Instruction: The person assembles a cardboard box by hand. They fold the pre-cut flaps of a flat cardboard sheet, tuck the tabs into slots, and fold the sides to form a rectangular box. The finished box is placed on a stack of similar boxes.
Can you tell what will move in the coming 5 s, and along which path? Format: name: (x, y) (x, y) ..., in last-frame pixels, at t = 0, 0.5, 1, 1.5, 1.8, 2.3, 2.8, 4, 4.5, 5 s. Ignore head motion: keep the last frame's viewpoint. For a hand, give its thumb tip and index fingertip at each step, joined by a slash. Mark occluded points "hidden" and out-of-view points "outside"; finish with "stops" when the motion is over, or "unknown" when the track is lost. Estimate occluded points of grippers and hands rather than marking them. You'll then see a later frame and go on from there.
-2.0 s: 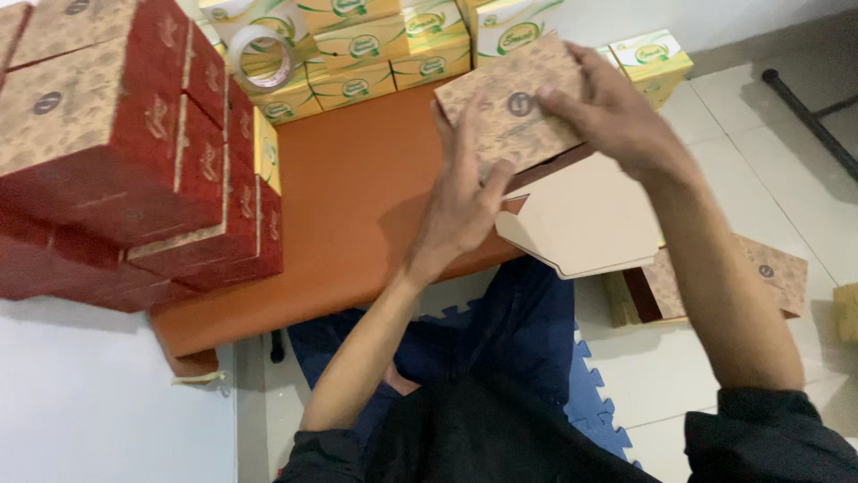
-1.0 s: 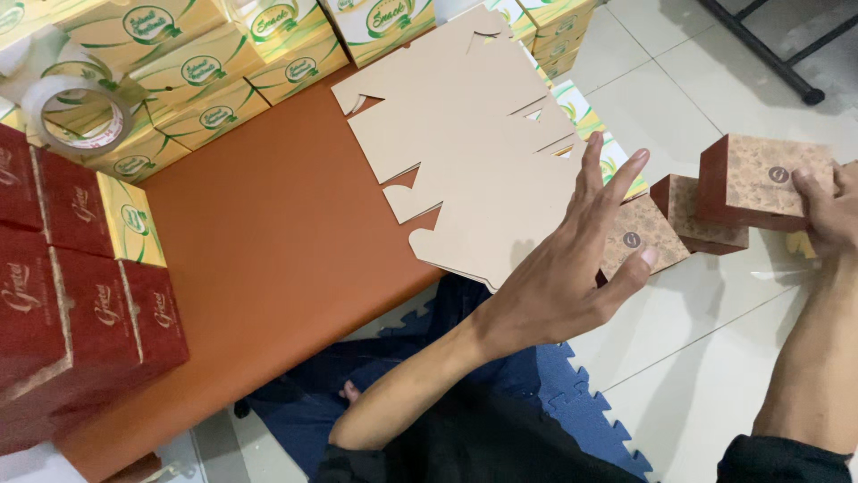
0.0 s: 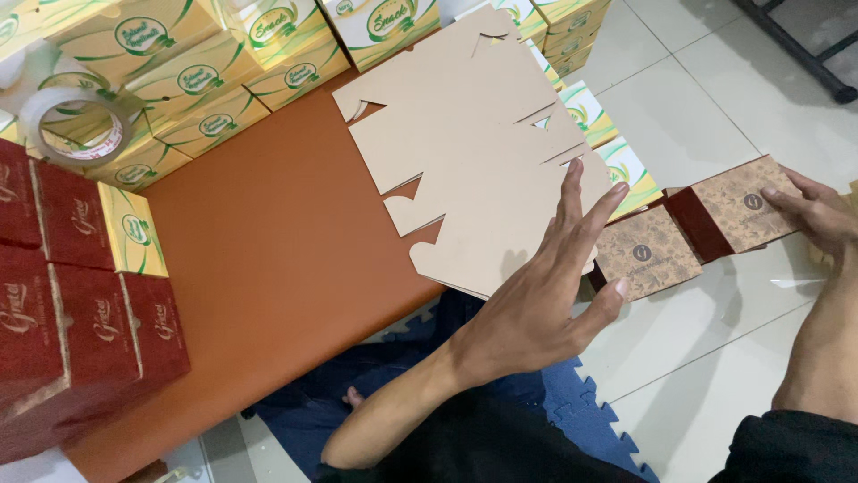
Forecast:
pre-cut cardboard box sheet: (463, 150) (463, 150) (463, 150) (463, 150) (463, 150) (456, 169) (441, 179) (372, 209) (343, 220) (334, 241)
left hand: (627, 284)/(620, 184) (618, 282)/(612, 182) (611, 282)/(602, 181) (465, 246)/(430, 161) (507, 300)/(514, 255) (504, 292)/(512, 280) (492, 298)/(503, 300) (363, 317)/(378, 312) (322, 344)/(344, 326) (305, 363)/(317, 351)
right hand: (763, 189)/(751, 171) (763, 189)/(770, 168) (722, 122)/(701, 155) (679, 140)/(682, 187) (700, 99)/(691, 128) (606, 113)/(605, 109) (529, 174)/(547, 134) (560, 164)/(558, 126) (522, 158)/(535, 134) (526, 172)/(529, 132)

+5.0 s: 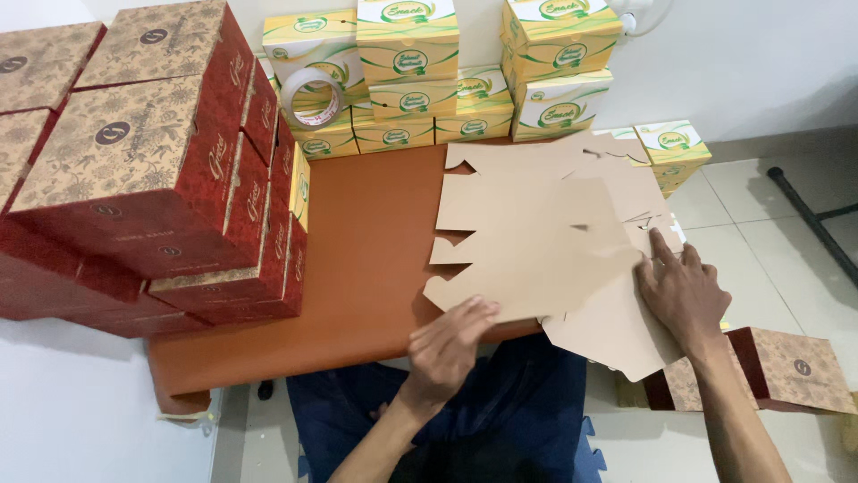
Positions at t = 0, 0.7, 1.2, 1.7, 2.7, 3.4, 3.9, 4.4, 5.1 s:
pre-cut cardboard box sheet: (534, 241) (567, 241) (580, 251) (462, 279) (408, 248) (405, 251) (405, 251) (405, 251) (422, 251)
stack of flat cardboard sheets: (603, 262) (603, 262) (603, 262) (603, 262) (584, 245) (591, 247) (597, 244) stops
left hand: (483, 323)/(496, 317) (553, 322)/(557, 314) (522, 351)/(531, 344) (424, 416)/(428, 404) (389, 361)/(409, 352) (526, 240)/(489, 237) (551, 235)/(501, 210) (541, 230)/(497, 206) (454, 243)/(429, 211)
right hand: (648, 257)/(652, 230) (651, 270)/(665, 247) (647, 272)/(671, 255) (645, 251)/(667, 252) (643, 249)/(671, 251) (640, 182)/(650, 193) (640, 185)/(651, 205) (637, 189)/(641, 201) (523, 227)/(539, 189)

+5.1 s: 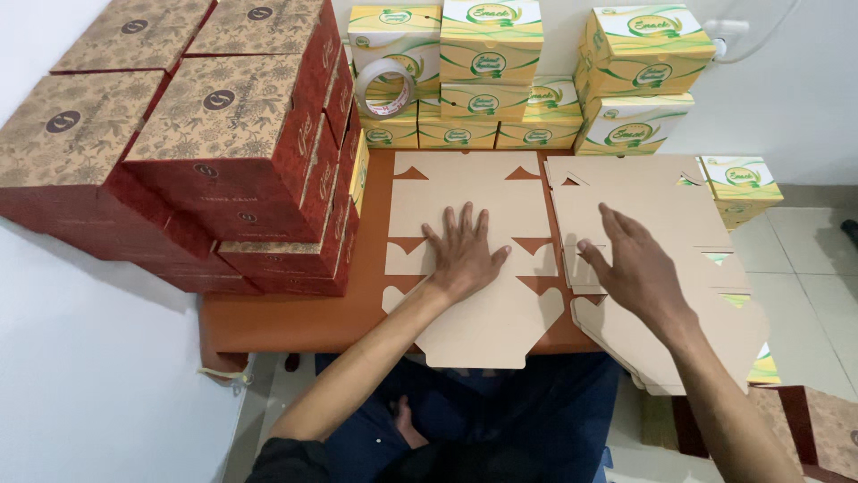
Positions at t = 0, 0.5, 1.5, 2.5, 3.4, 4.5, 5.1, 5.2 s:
left hand: (505, 249)/(483, 214) (496, 241)/(477, 205) (494, 322)/(481, 267) (488, 323)/(496, 280) (393, 308)/(396, 283) (404, 313)/(412, 290) (426, 343)/(426, 334) (426, 332)/(418, 316)
right hand: (582, 243)/(603, 207) (538, 297)/(544, 273) (519, 309)/(548, 261) (481, 319)/(502, 276) (473, 330)/(487, 286) (478, 326)/(496, 283) (461, 363)/(490, 285) (462, 363)/(490, 286)

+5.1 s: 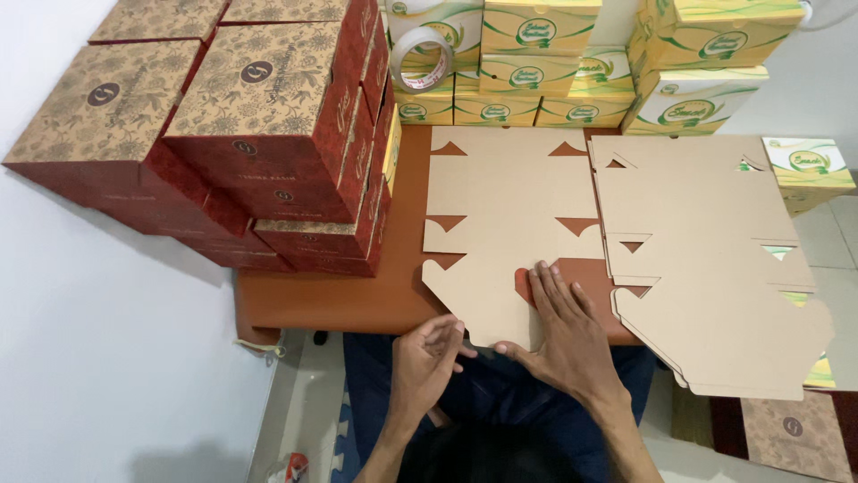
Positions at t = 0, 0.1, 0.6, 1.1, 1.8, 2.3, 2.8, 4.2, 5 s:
left hand: (463, 327)/(461, 317) (462, 316)/(453, 298) (469, 308)/(463, 266) (503, 323)/(500, 279) (503, 318)/(507, 277) (504, 321)/(507, 274) (473, 310)/(481, 289) (495, 327)/(499, 326) (491, 341)/(514, 330)
right hand: (497, 348)/(530, 270) (497, 348)/(531, 271) (502, 340)/(534, 270) (505, 334)/(536, 269) (507, 334)/(533, 270) (510, 332)/(532, 274) (583, 305)/(588, 258) (543, 333)/(530, 326) (535, 348)/(520, 329)

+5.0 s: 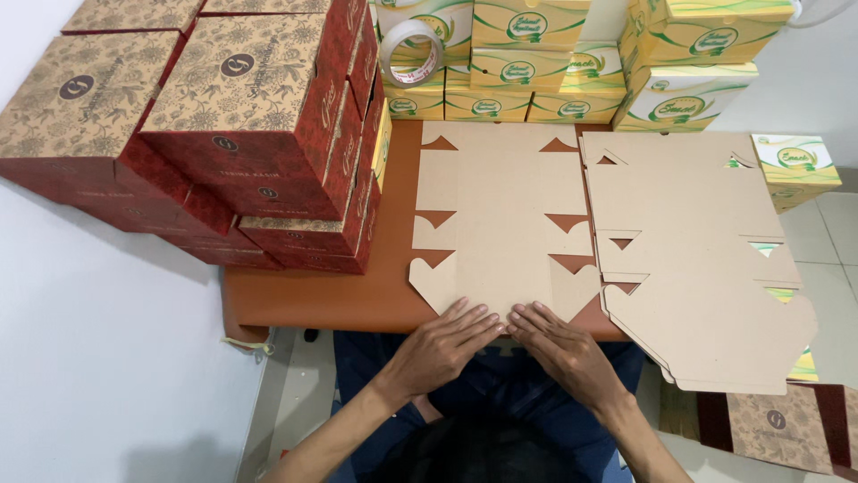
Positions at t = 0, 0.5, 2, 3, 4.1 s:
left hand: (479, 337)/(502, 326) (502, 350)/(503, 327) (507, 280)/(509, 241) (488, 282)/(499, 247) (429, 233)/(432, 222)
right hand: (522, 344)/(507, 325) (534, 320)/(522, 313) (564, 230)/(564, 189) (481, 232)/(512, 199) (496, 254)/(493, 219)

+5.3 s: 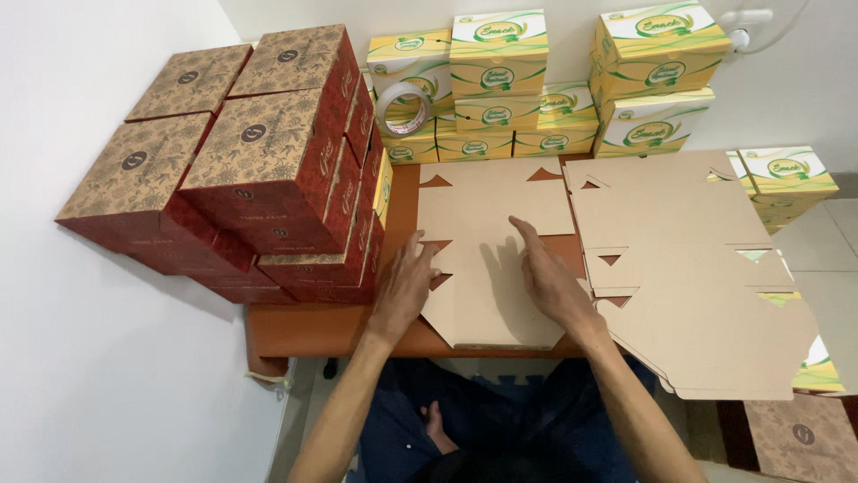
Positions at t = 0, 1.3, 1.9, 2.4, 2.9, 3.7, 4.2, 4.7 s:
pre-cut cardboard box sheet: (493, 248) (494, 245) (494, 249) (493, 250) (490, 256) (497, 263) (498, 257) (495, 221)
left hand: (437, 271)/(437, 255) (485, 288)/(481, 252) (484, 281)/(484, 253) (479, 277)/(483, 245) (440, 280)/(459, 243) (433, 279)/(442, 269) (440, 275)/(446, 264) (443, 247)/(429, 234)
right hand: (529, 264)/(513, 223) (488, 279)/(505, 248) (489, 277)/(505, 249) (487, 278)/(504, 249) (527, 269)/(512, 234) (584, 274)/(565, 269) (575, 276)/(564, 257) (547, 241)/(581, 202)

